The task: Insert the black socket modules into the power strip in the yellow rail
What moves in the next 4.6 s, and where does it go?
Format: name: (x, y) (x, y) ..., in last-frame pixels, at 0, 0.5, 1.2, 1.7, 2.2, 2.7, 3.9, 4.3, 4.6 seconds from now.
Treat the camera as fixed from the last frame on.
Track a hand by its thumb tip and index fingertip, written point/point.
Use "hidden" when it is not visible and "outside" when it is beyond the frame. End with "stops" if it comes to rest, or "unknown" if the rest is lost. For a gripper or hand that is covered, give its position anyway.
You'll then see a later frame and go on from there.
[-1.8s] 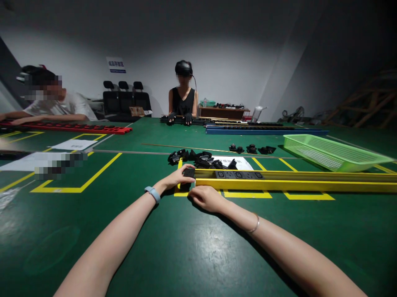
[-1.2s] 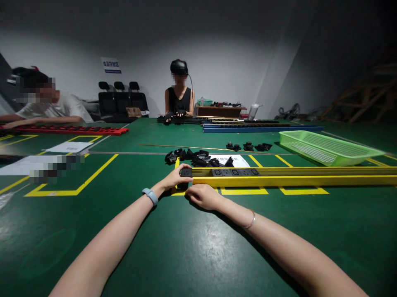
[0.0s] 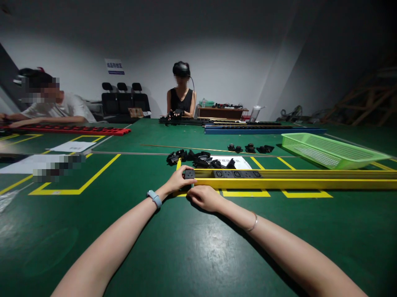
black socket module: (189, 174) (190, 174) (190, 174) (192, 174) (193, 174) (198, 174) (207, 174) stops
left hand: (197, 182)/(194, 171) (197, 182)/(194, 170) (197, 181)/(194, 167) (197, 182)/(194, 167) (197, 182)/(195, 168) (198, 181)/(196, 168) (198, 181)/(199, 174) (199, 181)/(201, 175) (190, 169)/(192, 169)

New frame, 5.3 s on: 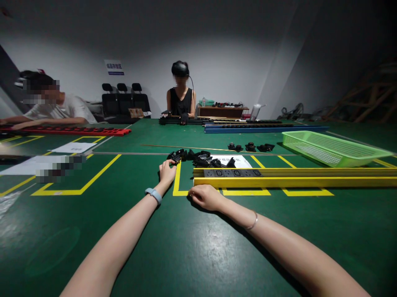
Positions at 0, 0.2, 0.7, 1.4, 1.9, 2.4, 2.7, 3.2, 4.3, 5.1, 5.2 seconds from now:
black socket module: (172, 163) (175, 163) (180, 164) (183, 166) (182, 172) (181, 171) (180, 172) (180, 170) (186, 173) stops
left hand: (174, 167)/(175, 164) (174, 167)/(172, 161) (179, 170)/(174, 158) (179, 166)/(180, 163) (179, 164)/(181, 165) (179, 171)/(185, 162) (181, 179)/(184, 161) (183, 177)/(184, 165) (188, 182)/(192, 170) stops

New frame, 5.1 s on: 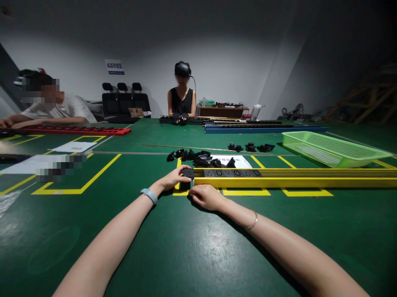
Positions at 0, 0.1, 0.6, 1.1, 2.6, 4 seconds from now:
black socket module: (188, 172) (189, 173) (189, 174) (191, 173) (199, 173) hidden
left hand: (191, 181)/(192, 169) (191, 182)/(192, 169) (192, 182)/(193, 169) (187, 174)/(194, 168) (195, 173)/(195, 171) unknown
right hand: (193, 197)/(190, 197) (193, 196)/(190, 197) (193, 197)/(190, 197) (194, 197)/(190, 197) (194, 197)/(191, 198) (194, 185)/(187, 177)

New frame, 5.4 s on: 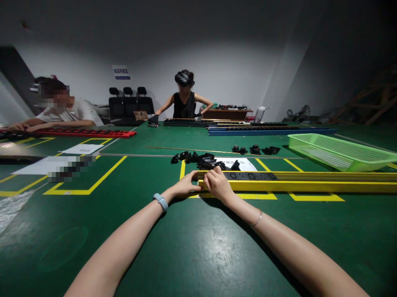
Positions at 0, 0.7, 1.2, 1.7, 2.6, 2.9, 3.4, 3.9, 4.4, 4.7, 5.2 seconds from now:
black socket module: (175, 160) (175, 160) (176, 158) (177, 158) (178, 161) (178, 166) stops
left hand: (203, 190)/(204, 174) (185, 166)/(184, 166) (179, 162)/(179, 161) (178, 163)/(180, 160) (182, 169)/(182, 166) (181, 167)/(182, 166) (182, 167)/(182, 162) (181, 165)/(180, 165) (180, 166)/(177, 157) (179, 166)/(178, 159) (181, 166)/(181, 158)
right hand: (205, 177)/(207, 183) (206, 187)/(207, 191) (197, 196)/(202, 200) stops

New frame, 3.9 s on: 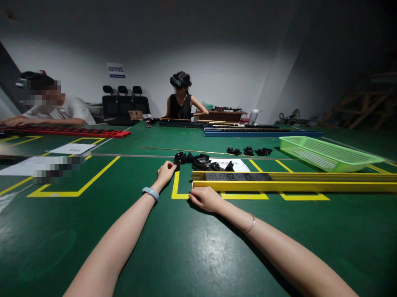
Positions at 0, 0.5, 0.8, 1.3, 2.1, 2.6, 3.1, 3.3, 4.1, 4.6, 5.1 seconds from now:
black socket module: (176, 167) (175, 165) (174, 165) (175, 165) (180, 165) (187, 171) (188, 175) stops
left hand: (176, 166)/(175, 166) (175, 167)/(172, 157) (174, 167)/(173, 160) (175, 167)/(175, 159) (187, 170)/(183, 161) (193, 172)/(191, 165) (193, 176)/(195, 170) (193, 177)/(194, 169) (191, 180)/(193, 172) (194, 182)/(192, 173) (193, 183)/(192, 173)

